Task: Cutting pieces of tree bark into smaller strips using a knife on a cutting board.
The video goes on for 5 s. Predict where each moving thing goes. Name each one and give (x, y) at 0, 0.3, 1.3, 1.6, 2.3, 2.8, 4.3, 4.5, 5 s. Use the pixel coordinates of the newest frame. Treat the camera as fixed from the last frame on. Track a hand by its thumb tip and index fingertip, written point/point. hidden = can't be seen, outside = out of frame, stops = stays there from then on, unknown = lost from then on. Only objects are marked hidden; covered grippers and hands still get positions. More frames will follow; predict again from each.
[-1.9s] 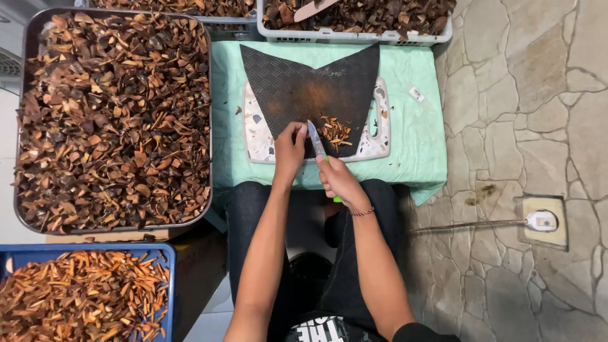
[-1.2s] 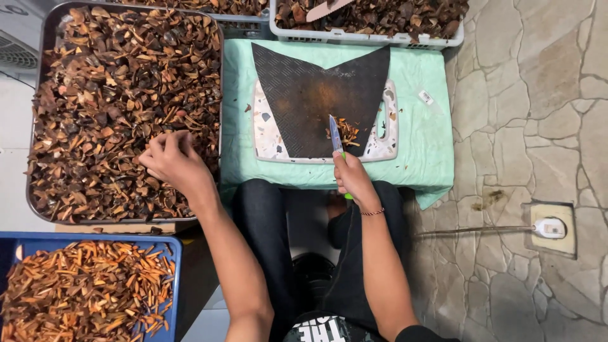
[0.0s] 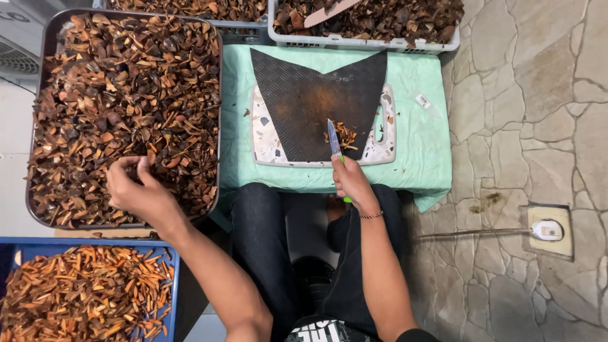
knife with green handle: (338, 154) (340, 153) (336, 160) (332, 161) (326, 160) stops
left hand: (140, 157)/(137, 160) (246, 132)/(249, 128) (316, 139)/(312, 141) (313, 137)/(310, 139) (314, 139)/(310, 144) stops
right hand: (331, 156)/(341, 169) (335, 155)/(333, 166) (333, 164)/(333, 177) (328, 165)/(330, 177) (324, 166)/(325, 174) (326, 166)/(327, 175) (328, 164)/(330, 174) (325, 166)/(327, 174) (323, 164)/(326, 173)

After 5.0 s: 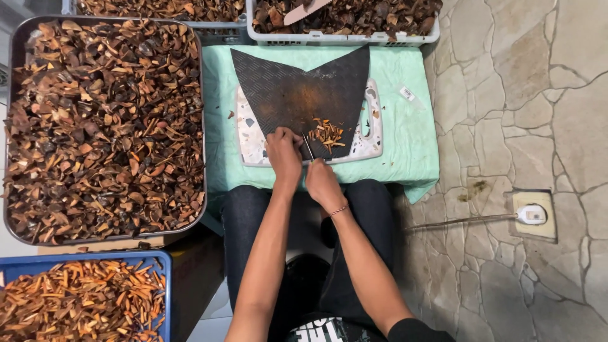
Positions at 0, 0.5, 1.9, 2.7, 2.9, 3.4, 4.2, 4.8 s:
knife with green handle: (313, 159) (316, 160) (313, 163) (322, 158) (321, 159) (322, 158) (321, 158) (328, 157)
left hand: (299, 138)/(298, 144) (299, 136)/(297, 143) (290, 129)/(289, 132) (291, 131)/(289, 137) (293, 130)/(290, 144) (215, 162)/(214, 162) (135, 175)/(138, 177) (307, 141)/(296, 138)
right hand: (310, 163)/(314, 171) (315, 165)/(317, 174) (311, 167)/(315, 179) (320, 159)/(322, 173) (320, 159)/(322, 174) (322, 158)/(323, 174) (320, 158)/(322, 174) (324, 157)/(327, 173)

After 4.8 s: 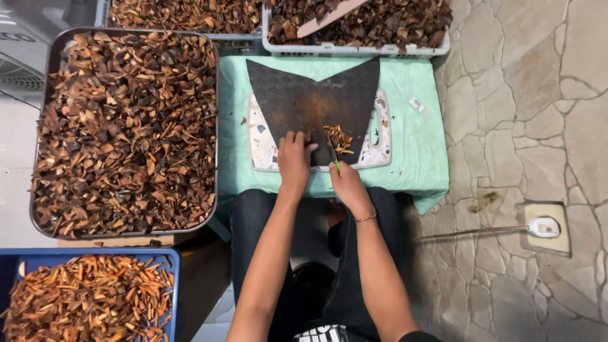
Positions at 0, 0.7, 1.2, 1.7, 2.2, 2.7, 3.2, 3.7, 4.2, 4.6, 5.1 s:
knife with green handle: (336, 162) (328, 163) (327, 164) (325, 163) (324, 164) (326, 163) (323, 162) (324, 160) (333, 164) stops
left hand: (316, 146)/(306, 143) (313, 147)/(312, 141) (314, 142)/(311, 144) (316, 142)/(316, 147) (314, 139)/(311, 147) (316, 141)/(314, 148) (316, 143)/(315, 145) (315, 141)/(314, 147) (312, 137)/(311, 149) (316, 149)/(315, 137) (296, 140)/(294, 136)
right hand: (333, 162)/(335, 178) (324, 167)/(328, 180) (324, 168)/(327, 178) (324, 168)/(327, 175) (323, 166)/(324, 175) (322, 166)/(324, 176) (321, 166)/(324, 173) (321, 161)/(322, 174) (332, 165)/(330, 177) stops

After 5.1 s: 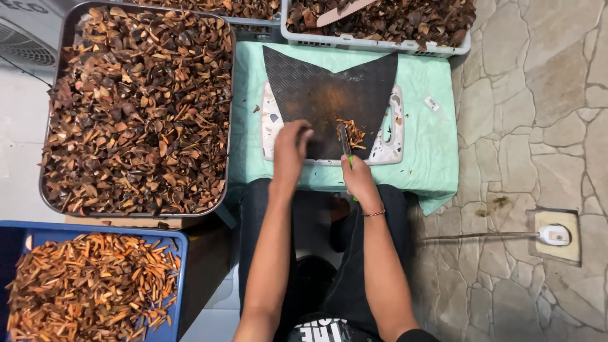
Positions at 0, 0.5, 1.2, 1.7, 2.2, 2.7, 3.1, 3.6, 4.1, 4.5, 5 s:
left hand: (311, 131)/(310, 126) (168, 166)/(165, 164) (163, 152)/(158, 154) (154, 149)/(151, 152) (334, 141)/(329, 132) (329, 144)/(328, 132) (330, 143)/(328, 133) (330, 144)/(328, 136) (332, 140)/(327, 142) stops
right hand: (346, 157)/(344, 174) (344, 156)/(343, 173) (345, 156)/(344, 173) (345, 156)/(345, 172) (348, 157)/(345, 165) (351, 168)/(349, 143) (343, 170)/(339, 145) (343, 170)/(337, 144) (342, 167)/(339, 141) (341, 166)/(337, 140) (342, 177)/(338, 148)

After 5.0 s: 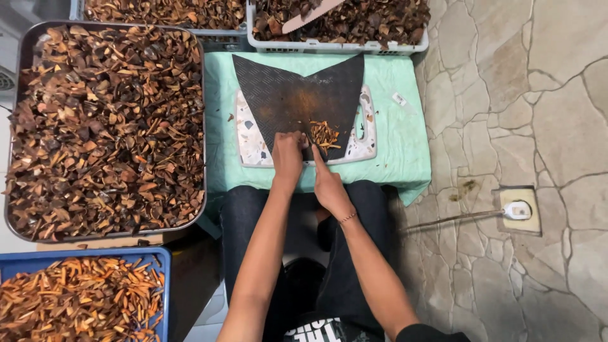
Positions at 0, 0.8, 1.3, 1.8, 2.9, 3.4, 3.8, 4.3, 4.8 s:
left hand: (307, 141)/(303, 144) (305, 144)/(302, 140) (304, 144)/(301, 134) (304, 135)/(299, 143) (300, 133)/(292, 144) (298, 141)/(292, 147) (303, 141)/(299, 138) (303, 129)/(298, 134) (298, 132)/(297, 140)
right hand: (320, 176)/(314, 148) (319, 169)/(314, 144) (318, 168)/(311, 144) (319, 167)/(311, 144) (318, 176)/(311, 149) (315, 173)/(308, 141) (311, 171)/(306, 140) (313, 163)/(309, 139) (311, 160)/(308, 138)

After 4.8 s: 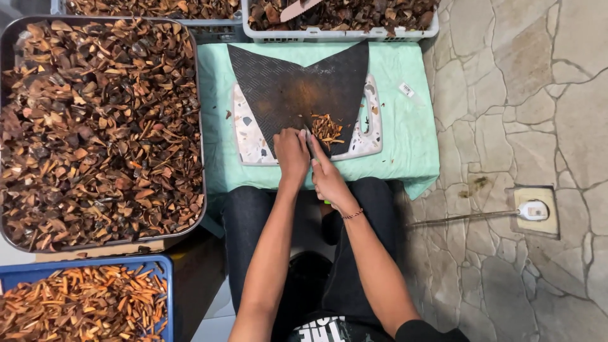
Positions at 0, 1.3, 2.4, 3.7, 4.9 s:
right hand: (316, 162)/(313, 138) (327, 171)/(321, 148) (318, 169)/(313, 141) (319, 176)/(313, 144) (310, 160)/(310, 131)

